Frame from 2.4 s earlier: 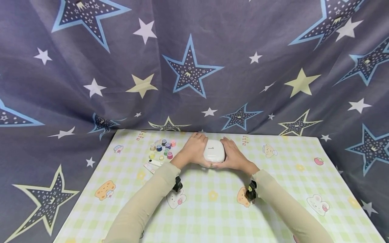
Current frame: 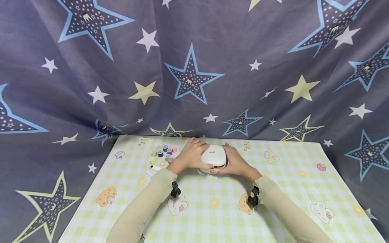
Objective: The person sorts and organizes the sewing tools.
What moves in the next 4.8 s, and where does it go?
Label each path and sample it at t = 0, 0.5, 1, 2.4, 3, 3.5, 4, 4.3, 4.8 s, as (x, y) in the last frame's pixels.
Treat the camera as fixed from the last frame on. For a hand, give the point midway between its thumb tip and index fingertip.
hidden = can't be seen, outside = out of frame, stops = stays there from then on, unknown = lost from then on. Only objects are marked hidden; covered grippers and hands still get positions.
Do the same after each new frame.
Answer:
left hand: (206, 156) (205, 157) (204, 157) (202, 140) (196, 131) stops

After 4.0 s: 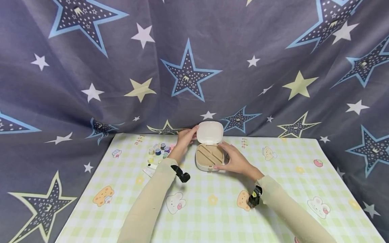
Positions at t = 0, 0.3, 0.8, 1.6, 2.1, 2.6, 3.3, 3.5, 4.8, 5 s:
white sewing box with hinged lid: (210, 148) (210, 148) (210, 148) (210, 148) hidden hidden hidden (211, 136) stops
left hand: (193, 129) (193, 130) (193, 132) (192, 135) (200, 149) (203, 153) (207, 155) (207, 156) (206, 153) (207, 152)

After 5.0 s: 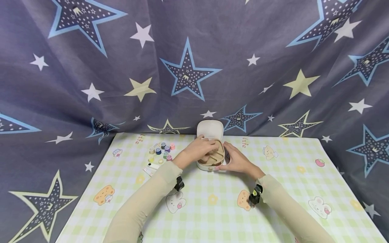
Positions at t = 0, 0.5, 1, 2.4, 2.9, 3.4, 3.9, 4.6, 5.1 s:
white sewing box with hinged lid: (211, 135) (213, 131) (214, 148) (210, 148) stops
tan divided insert tray: (212, 153) (209, 148) (200, 146) (189, 152) (187, 153) (183, 148) (163, 144) (136, 147) (131, 153)
left hand: (207, 152) (204, 146) (194, 144) (184, 152) (183, 151) (177, 147) (158, 140) (131, 145) (126, 152)

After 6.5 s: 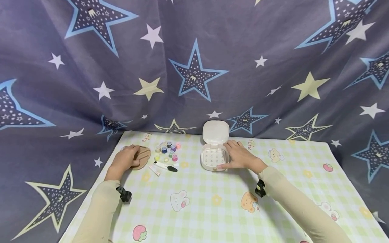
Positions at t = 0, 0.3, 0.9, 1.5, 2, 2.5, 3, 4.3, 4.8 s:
left hand: (133, 157) (133, 157) (135, 157) (138, 151) (157, 142) (173, 152) (172, 156) (172, 156) (176, 153)

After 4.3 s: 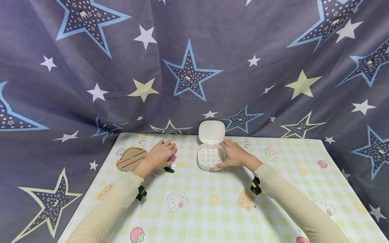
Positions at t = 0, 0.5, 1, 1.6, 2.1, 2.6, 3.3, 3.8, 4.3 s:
magenta thread spool: (173, 158) (178, 157) (182, 154) (190, 151) (204, 146) (209, 147) (216, 150) (218, 153) (218, 153)
left hand: (168, 157) (173, 154) (177, 152) (184, 149) (199, 145) (205, 145) (213, 148) (215, 150) (216, 151)

